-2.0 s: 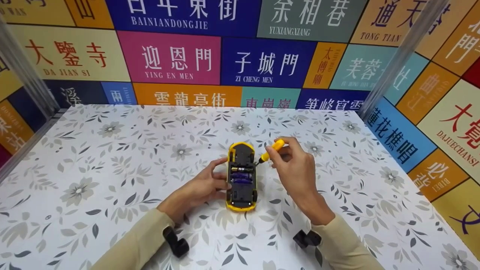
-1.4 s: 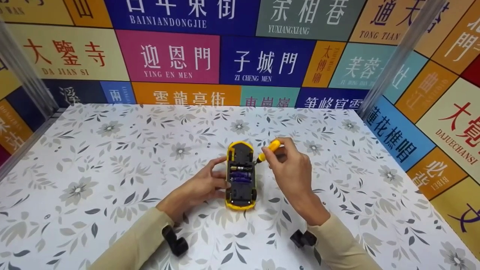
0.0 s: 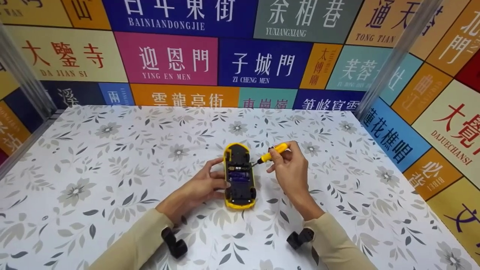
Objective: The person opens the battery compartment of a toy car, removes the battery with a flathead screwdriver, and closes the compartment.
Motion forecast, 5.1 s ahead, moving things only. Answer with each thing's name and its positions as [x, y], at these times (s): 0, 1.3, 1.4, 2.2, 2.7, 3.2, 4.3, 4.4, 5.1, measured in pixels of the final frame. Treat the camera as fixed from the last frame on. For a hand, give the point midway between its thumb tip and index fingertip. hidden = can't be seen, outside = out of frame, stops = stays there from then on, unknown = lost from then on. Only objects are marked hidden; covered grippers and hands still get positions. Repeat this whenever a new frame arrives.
yellow-handled screwdriver: [268, 156] [272, 153] [275, 152] [270, 157] [268, 157] [274, 159] [271, 159] [271, 159] [262, 165]
right hand: [277, 146] [288, 141] [290, 140] [281, 144] [276, 146] [287, 147] [283, 146] [281, 147] [269, 152]

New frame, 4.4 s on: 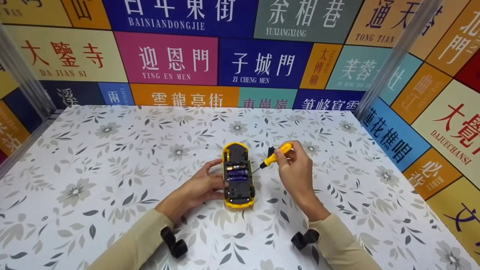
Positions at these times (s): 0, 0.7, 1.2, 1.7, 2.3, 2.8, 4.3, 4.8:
yellow-handled screwdriver: [271, 159] [263, 165] [263, 165] [265, 162] [264, 163] [274, 162] [288, 151] [313, 142]
right hand: [281, 147] [270, 152] [271, 151] [274, 150] [273, 151] [287, 149] [303, 139] [331, 131]

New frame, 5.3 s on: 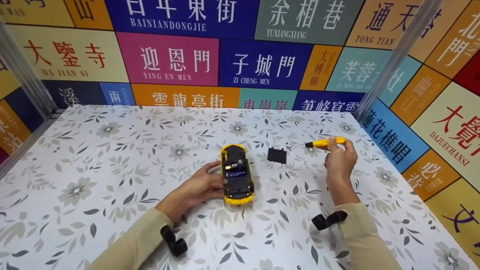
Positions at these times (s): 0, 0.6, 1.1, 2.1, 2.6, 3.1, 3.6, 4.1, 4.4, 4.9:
yellow toy car: [237, 175] [236, 175] [238, 175] [238, 176] [238, 175] [237, 176] [237, 176] [237, 178] [238, 180] [238, 185]
yellow-handled screwdriver: [318, 143] [320, 144] [325, 148] [328, 161] [327, 166] [328, 173] stops
purple battery: [236, 174] [236, 174] [236, 174] [236, 174] [236, 174] [236, 175] [236, 175] [237, 178] [237, 180] [237, 185]
purple battery: [235, 170] [235, 170] [235, 170] [235, 170] [235, 170] [237, 172] [237, 172] [238, 174] [239, 176] [240, 181]
right hand: [338, 132] [342, 133] [345, 141] [343, 157] [345, 158] [336, 151] [334, 151] [303, 146] [278, 146] [258, 148]

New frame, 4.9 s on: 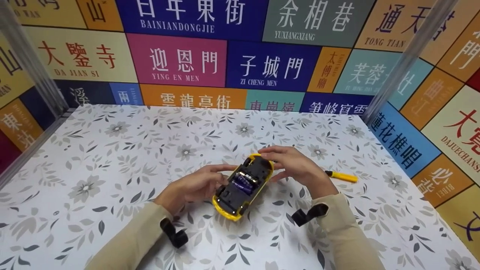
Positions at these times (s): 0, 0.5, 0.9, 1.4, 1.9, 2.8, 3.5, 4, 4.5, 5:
yellow toy car: [244, 186] [243, 181] [249, 168] [252, 161] [250, 164] [251, 171] [251, 175] stops
purple battery: [243, 186] [240, 180] [244, 167] [246, 158] [245, 162] [245, 169] stops
purple battery: [246, 182] [244, 177] [248, 165] [251, 157] [249, 161] [250, 168] [251, 173] stops
left hand: [238, 172] [235, 167] [230, 155] [229, 155] [227, 159] [228, 165] [229, 167] stops
right hand: [265, 150] [269, 151] [279, 144] [284, 143] [282, 150] [280, 157] [275, 154] [261, 158] [250, 168] [248, 169]

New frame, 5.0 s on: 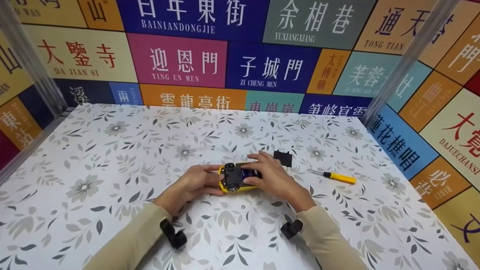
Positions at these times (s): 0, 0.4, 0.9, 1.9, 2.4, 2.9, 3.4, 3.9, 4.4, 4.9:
purple battery: [246, 173] [247, 176] [248, 179] [266, 149] [291, 154] [300, 174] [303, 186] stops
right hand: [248, 170] [249, 169] [249, 180] [271, 137] [296, 143] [302, 166] [303, 178] [303, 178] [297, 159] [278, 151]

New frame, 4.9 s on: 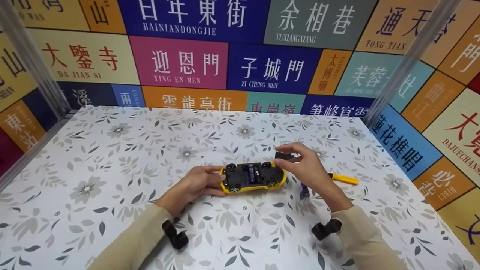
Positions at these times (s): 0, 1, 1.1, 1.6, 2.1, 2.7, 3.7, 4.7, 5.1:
purple battery: [252, 175] [252, 175] [252, 175] [251, 177] [251, 177] [260, 156] [293, 161] [316, 176] [316, 182]
right hand: [280, 152] [255, 160] [254, 161] [251, 164] [251, 162] [264, 144] [297, 150] [319, 166] [317, 173]

